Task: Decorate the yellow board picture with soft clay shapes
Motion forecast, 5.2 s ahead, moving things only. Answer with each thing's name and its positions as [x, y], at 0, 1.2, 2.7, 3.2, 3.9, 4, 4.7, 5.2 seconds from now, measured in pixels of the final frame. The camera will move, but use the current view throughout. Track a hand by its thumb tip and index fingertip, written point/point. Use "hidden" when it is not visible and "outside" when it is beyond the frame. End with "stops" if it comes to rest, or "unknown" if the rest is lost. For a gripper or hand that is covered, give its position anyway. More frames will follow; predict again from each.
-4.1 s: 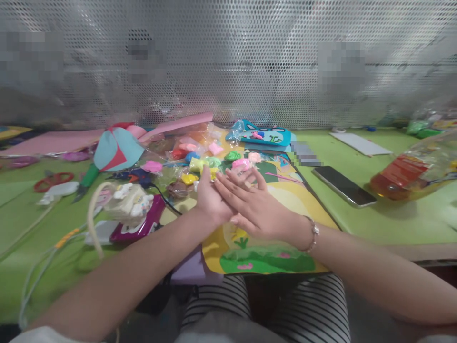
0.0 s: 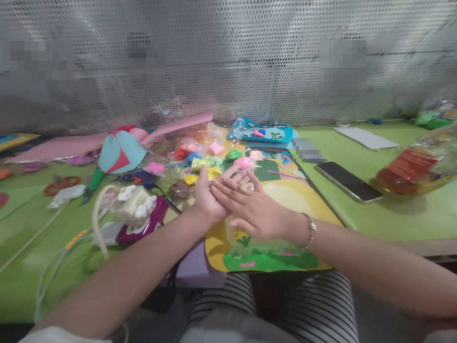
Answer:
right hand: [225, 226]/[210, 191] [225, 227]/[208, 192] [227, 226]/[209, 192] [243, 223]/[215, 185] [230, 234]/[206, 195] [231, 236]/[207, 197] stops

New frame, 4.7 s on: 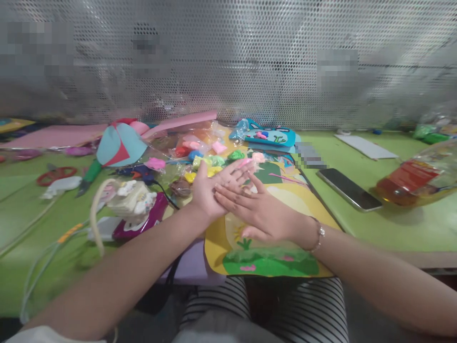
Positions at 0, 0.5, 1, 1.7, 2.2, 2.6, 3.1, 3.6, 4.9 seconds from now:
left hand: [212, 159]/[245, 160] [213, 159]/[242, 161] [214, 158]/[245, 163] [215, 158]/[245, 160] [220, 163]/[246, 166] [218, 161]/[247, 164] [213, 160]/[245, 161] [212, 158]/[240, 156] [220, 160]/[251, 164]
right hand: [237, 241]/[214, 197] [238, 241]/[214, 196] [237, 238]/[215, 194] [236, 237]/[215, 195] [235, 232]/[216, 193] [236, 235]/[216, 195] [244, 218]/[226, 177] [241, 234]/[217, 196] [241, 233]/[218, 192]

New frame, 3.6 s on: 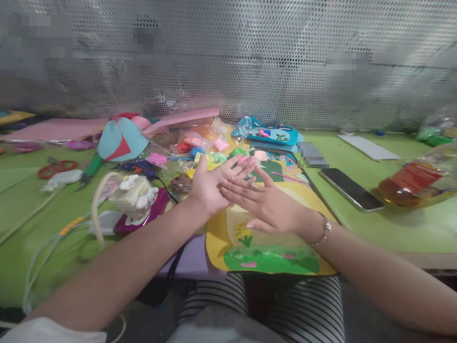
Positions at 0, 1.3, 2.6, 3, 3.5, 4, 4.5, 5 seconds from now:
thin dark clay strip: hidden hidden hidden [232, 189] [239, 200] [240, 201] [240, 200] [247, 192]
left hand: [214, 155]/[243, 154] [223, 157]/[254, 162] [222, 157]/[254, 162] [214, 158]/[250, 161] [227, 160]/[266, 167] [233, 161]/[270, 170] [232, 158]/[269, 170] [229, 154]/[264, 169]
right hand: [242, 230]/[219, 192] [243, 229]/[221, 189] [241, 232]/[220, 191] [248, 202]/[228, 172] [252, 196]/[243, 189] [250, 194]/[248, 194] [252, 192]/[250, 193] [259, 184]/[258, 184]

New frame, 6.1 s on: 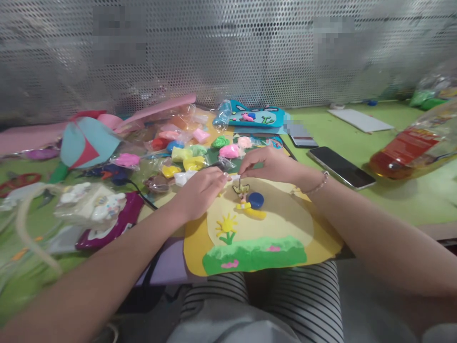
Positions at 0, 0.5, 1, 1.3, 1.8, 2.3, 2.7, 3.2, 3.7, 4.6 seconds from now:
left hand: [229, 175]/[225, 195] [228, 176]/[226, 196] [229, 176]/[227, 195] [229, 176]/[231, 191] [223, 169]/[233, 169] stops

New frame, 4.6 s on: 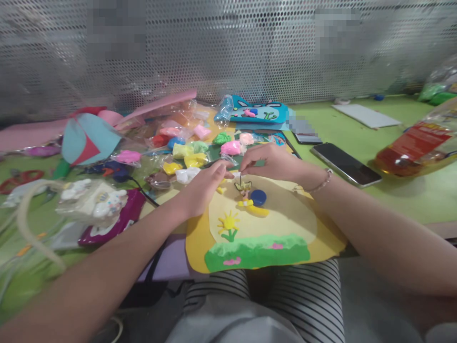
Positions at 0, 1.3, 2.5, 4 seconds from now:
thin dark clay strip: [240, 179] [237, 179] [234, 184] [226, 205]
left hand: [223, 165]/[234, 168] [229, 169]/[246, 169] [237, 194]/[238, 176] [226, 208]/[232, 197]
right hand: [245, 170]/[242, 176] [241, 176]/[238, 180] [239, 178]/[236, 180] [237, 195]/[232, 200]

